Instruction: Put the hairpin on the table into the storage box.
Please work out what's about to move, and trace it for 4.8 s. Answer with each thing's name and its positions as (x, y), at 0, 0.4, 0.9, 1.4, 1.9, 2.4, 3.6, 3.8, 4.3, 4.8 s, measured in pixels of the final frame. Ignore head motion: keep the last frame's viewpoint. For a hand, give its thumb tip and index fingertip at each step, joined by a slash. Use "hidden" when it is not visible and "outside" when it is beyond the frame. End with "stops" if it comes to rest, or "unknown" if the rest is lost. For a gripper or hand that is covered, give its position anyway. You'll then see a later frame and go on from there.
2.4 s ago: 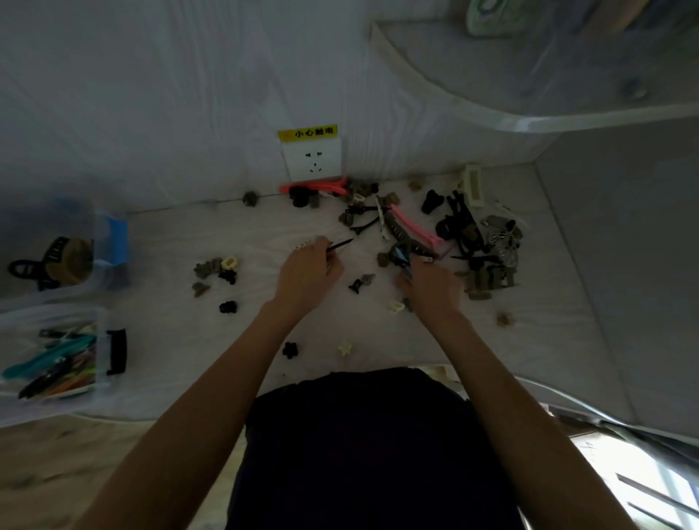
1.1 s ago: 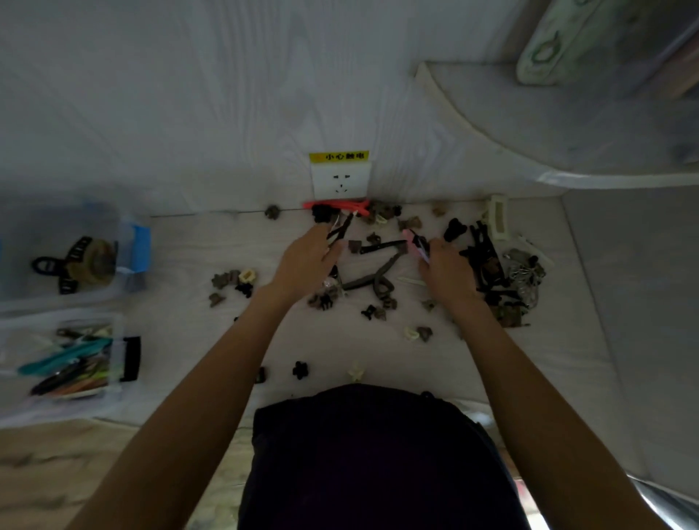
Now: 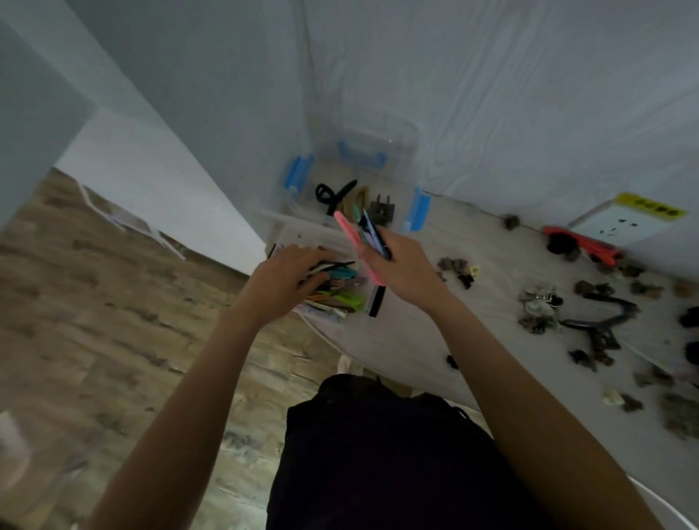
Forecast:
long pink hair clip: (354, 238) (324, 246) (318, 269) stops
long coral-red hair clip: (582, 244) (582, 244) (582, 244) (582, 244) (582, 244) (599, 255) (527, 290) (547, 313) (524, 307) (399, 280)
thin black hair clips: (331, 268) (311, 281) hidden hidden hidden hidden hidden hidden hidden hidden
black and lavender hair clips: (372, 233) (338, 247) hidden hidden hidden hidden hidden hidden hidden hidden
slim black and white hair clips: (607, 298) (607, 298) (607, 298) (607, 298) (607, 298) (589, 310) (593, 276) (584, 311) (612, 314) (494, 288)
left hand: (324, 270)/(332, 253) (297, 264)/(300, 250) (369, 260)/(377, 255) (587, 305)/(596, 281) (570, 325)/(582, 314) (588, 262)/(591, 245) (531, 299)/(522, 286) (551, 324)/(540, 300) (521, 309)/(519, 293) (402, 288)/(394, 275)
right hand: (357, 241)/(359, 249) (329, 249)/(337, 246) (402, 289)/(400, 275) (644, 372)/(640, 350) (665, 333)/(657, 333) (609, 327)/(608, 320) (590, 279)/(591, 281) (579, 311)/(586, 303) (614, 319)/(619, 315) (486, 291)/(486, 298)

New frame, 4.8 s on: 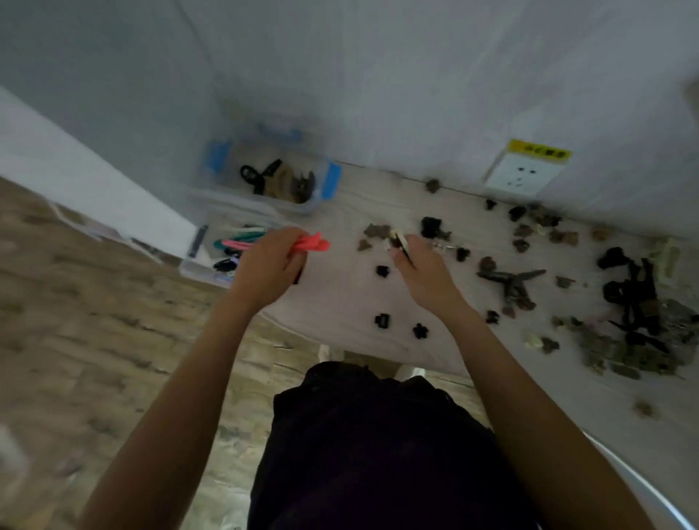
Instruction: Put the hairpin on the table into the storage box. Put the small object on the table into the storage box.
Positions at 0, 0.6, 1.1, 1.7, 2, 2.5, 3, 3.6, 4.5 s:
long coral-red hair clip: (306, 244) (242, 280) stops
bunch of mini claw clips: hidden hidden hidden hidden hidden (428, 305) (426, 302) (429, 290) (253, 156)
left hand: (303, 249)/(305, 241) (210, 248)/(217, 242) (381, 290)/(391, 259) (412, 343)/(391, 272) (411, 332)/(387, 262) (407, 320)/(415, 251) (412, 313)/(424, 284) (432, 303)/(436, 280) (236, 170)/(237, 154)
right hand: (391, 247)/(394, 254) (249, 241)/(246, 222) (422, 318)/(438, 296) (492, 346)/(525, 325) (470, 354)/(508, 319) (413, 345)/(462, 288) (416, 316)/(445, 296) (433, 305)/(441, 282) (265, 156)/(262, 128)

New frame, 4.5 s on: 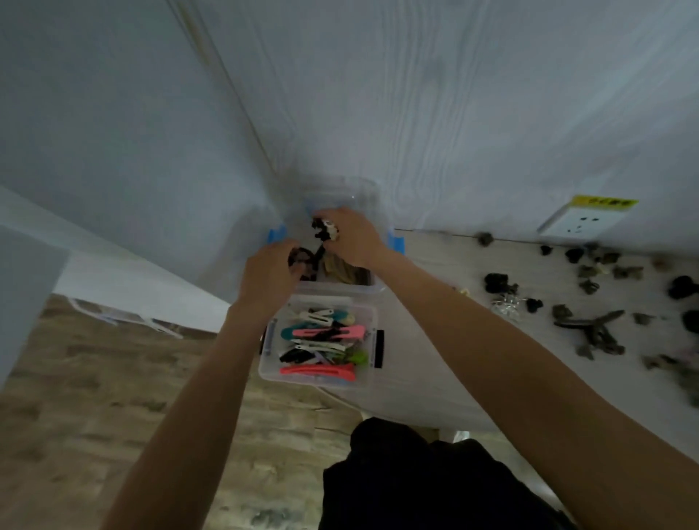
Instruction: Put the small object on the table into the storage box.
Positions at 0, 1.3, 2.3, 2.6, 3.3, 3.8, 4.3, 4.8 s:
large brown looped claw clip: (591, 327) hidden (431, 247) (310, 245) (314, 250) hidden hidden hidden
large olive blocky claw clip: hidden outside (541, 300) (430, 253) (343, 237) (339, 244) stops
left hand: (303, 260)/(299, 243) (625, 351)/(628, 307) (448, 270)/(429, 234) (325, 244)/(297, 221) (312, 252)/(311, 239) (323, 250)/(318, 230) (595, 324)/(602, 304) outside
right hand: (327, 241)/(318, 213) outside (555, 313)/(556, 305) (433, 268)/(440, 252) (367, 236)/(361, 221) (359, 244)/(360, 228) (666, 388)/(672, 372) outside

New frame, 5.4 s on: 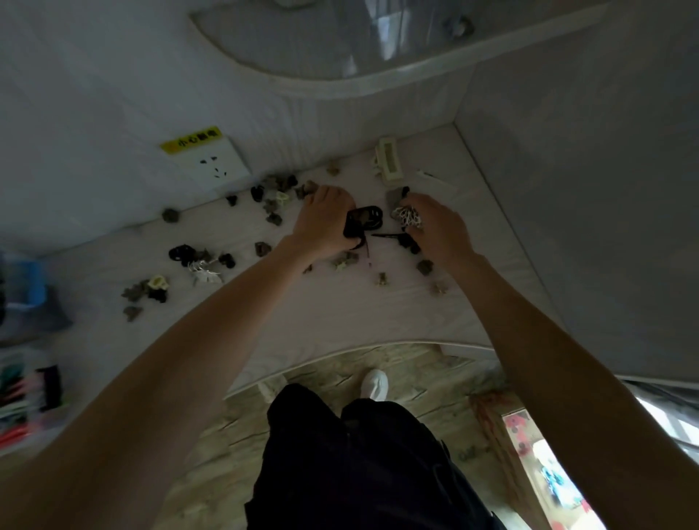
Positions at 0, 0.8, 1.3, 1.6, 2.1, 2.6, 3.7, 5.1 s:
large black claw clip: (362, 221) (210, 233) outside outside outside outside outside outside
large silver wire claw clip: (407, 215) (264, 235) outside outside outside outside outside outside
cream rectangular claw clip: (388, 158) (388, 158) (388, 158) (388, 158) (388, 158) (388, 158) (388, 158) (367, 218)
left hand: (359, 235)/(350, 204) (209, 232)/(207, 230) outside outside outside outside (173, 269)/(186, 239) (346, 226)/(368, 194)
right hand: (408, 223)/(402, 198) (262, 229)/(268, 218) outside outside outside outside (252, 270)/(261, 261) (392, 269)/(412, 240)

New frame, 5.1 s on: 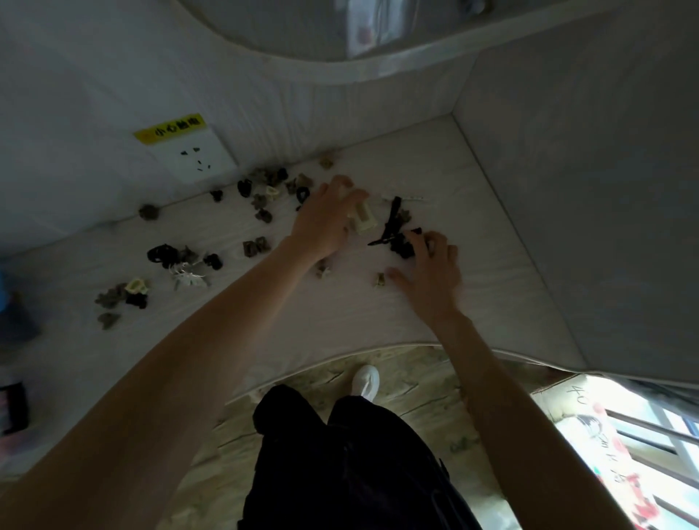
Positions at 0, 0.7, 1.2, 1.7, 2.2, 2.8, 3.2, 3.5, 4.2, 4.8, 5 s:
cream rectangular claw clip: (362, 214) (315, 224) outside outside outside outside outside outside outside stops
small black claw clip: (406, 245) (380, 243) outside outside hidden hidden hidden hidden hidden hidden hidden
bunch of brown, black and yellow mini clips: (122, 297) (122, 297) (122, 297) hidden hidden hidden hidden hidden (160, 289) (169, 283) (161, 286)
left hand: (341, 223)/(363, 189) (328, 245)/(304, 214) outside outside outside outside outside outside (167, 316)/(140, 278) (164, 295)/(159, 274) (158, 295)/(153, 271)
right hand: (389, 269)/(410, 238) (373, 239)/(382, 227) (20, 249)/(37, 254) outside outside outside outside outside (239, 308)/(233, 273) (176, 292)/(188, 260) (173, 296)/(180, 269)

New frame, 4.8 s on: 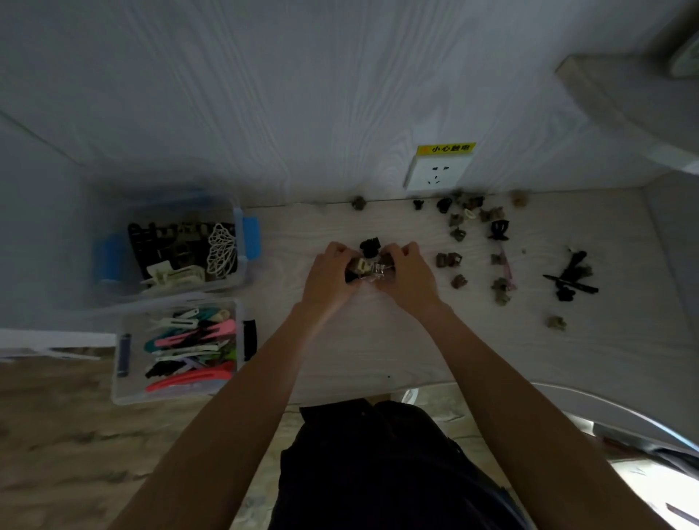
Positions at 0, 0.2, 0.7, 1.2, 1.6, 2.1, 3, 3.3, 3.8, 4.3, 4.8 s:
bunch of brown, black and yellow mini clips: (357, 268) (355, 269) (347, 269) (320, 249) (194, 255) hidden hidden hidden hidden hidden hidden
bunch of small silver and dark clips: (380, 268) (379, 272) (376, 278) (377, 251) (206, 217) hidden hidden hidden hidden hidden hidden
bunch of small black and brown claw clips: hidden hidden hidden hidden hidden hidden (407, 236) (404, 242) (387, 247) (234, 219) (147, 230)
left hand: (364, 279)/(359, 259) (365, 278)/(360, 256) (357, 273)/(355, 265) (332, 251)/(325, 235) (211, 255)/(200, 241) (196, 220)/(203, 207) (384, 249)/(385, 215) (385, 254)/(385, 230) (384, 252)/(385, 233) (238, 228)/(233, 200) (133, 239)/(125, 216)
right hand: (372, 279)/(385, 254) (372, 282)/(379, 260) (374, 280)/(377, 269) (371, 253)/(376, 242) (203, 220)/(205, 211) (240, 230)/(225, 216) (433, 243)/(459, 210) (418, 258)/(430, 231) (394, 256)/(398, 240) (252, 230)/(251, 212) (171, 222)/(154, 209)

